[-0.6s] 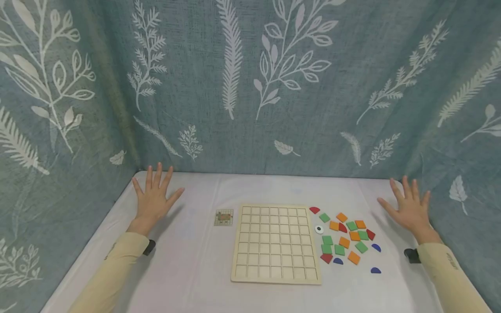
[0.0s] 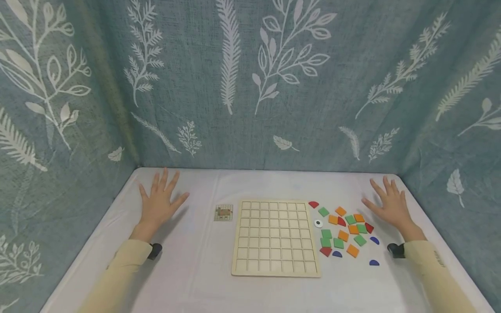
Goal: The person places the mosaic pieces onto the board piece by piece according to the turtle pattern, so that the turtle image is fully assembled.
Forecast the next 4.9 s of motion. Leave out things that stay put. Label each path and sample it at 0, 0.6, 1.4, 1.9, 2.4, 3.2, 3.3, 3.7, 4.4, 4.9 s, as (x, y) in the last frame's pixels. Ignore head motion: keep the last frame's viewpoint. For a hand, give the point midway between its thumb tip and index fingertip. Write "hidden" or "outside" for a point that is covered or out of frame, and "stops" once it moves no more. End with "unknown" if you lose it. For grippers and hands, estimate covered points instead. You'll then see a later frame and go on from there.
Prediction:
white eye tile: (319, 223) (319, 223) (319, 223) (318, 223) (316, 220) (282, 211) (278, 211) (263, 212) (248, 212) (246, 213)
left hand: (177, 182) (195, 199) (222, 220) (228, 231) (229, 235) stops
right hand: (354, 188) (333, 201) (312, 219) (306, 222) (303, 218) (272, 211) (268, 210) (253, 211) (239, 210) (236, 211)

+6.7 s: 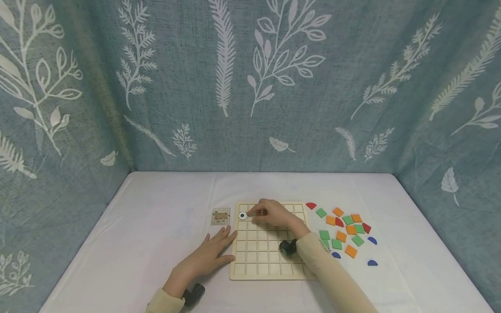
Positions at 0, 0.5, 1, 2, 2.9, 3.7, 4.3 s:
right hand: (240, 215) (246, 215) (262, 211) (295, 209) (311, 209) (309, 210) (303, 209)

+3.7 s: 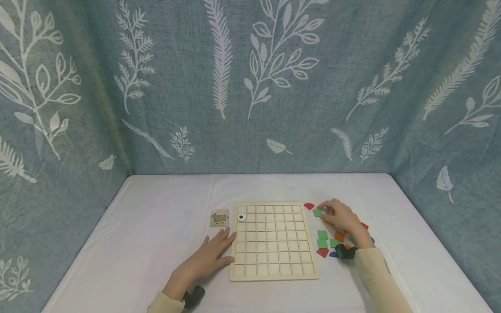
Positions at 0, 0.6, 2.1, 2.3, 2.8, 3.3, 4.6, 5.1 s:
green square tile: (318, 212) (312, 211) (265, 216) (260, 218) (248, 223) (243, 226) stops
right hand: (307, 211) (301, 209) (257, 215) (251, 216) (239, 221) (235, 223) (236, 223) (243, 218)

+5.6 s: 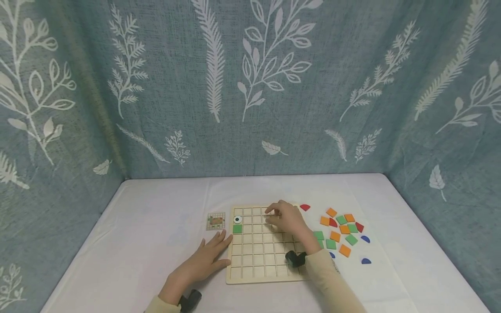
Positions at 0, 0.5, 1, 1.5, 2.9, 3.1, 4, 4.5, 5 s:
red quarter-circle tile: (305, 207) (305, 207) (305, 207) (305, 208) (298, 206) (291, 205) (269, 210) (257, 212) (251, 217)
right hand: (256, 215) (274, 210) (290, 204) (295, 206) (286, 205) (280, 206) (259, 210) (248, 212) (241, 215)

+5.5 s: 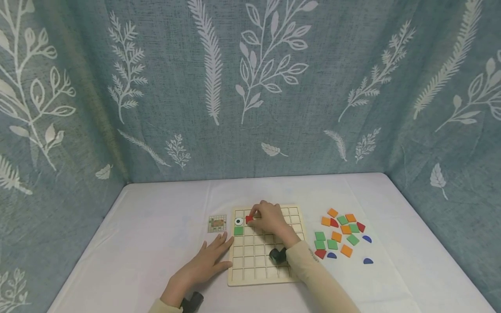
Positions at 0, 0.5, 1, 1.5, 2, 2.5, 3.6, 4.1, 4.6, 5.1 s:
right hand: (239, 218) (238, 218) (240, 219) (242, 219) (252, 219) (268, 221) (304, 231) (311, 234) stops

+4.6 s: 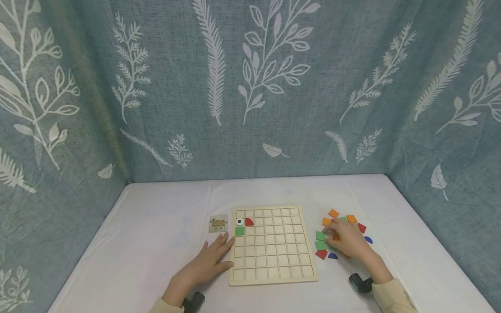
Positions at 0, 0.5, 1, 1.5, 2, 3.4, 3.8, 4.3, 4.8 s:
green square tile: (320, 236) (319, 233) (300, 229) (279, 229) (264, 227) (249, 230) stops
right hand: (312, 234) (310, 232) (292, 228) (271, 228) (257, 225) (242, 228) (242, 228) (251, 223) (265, 221)

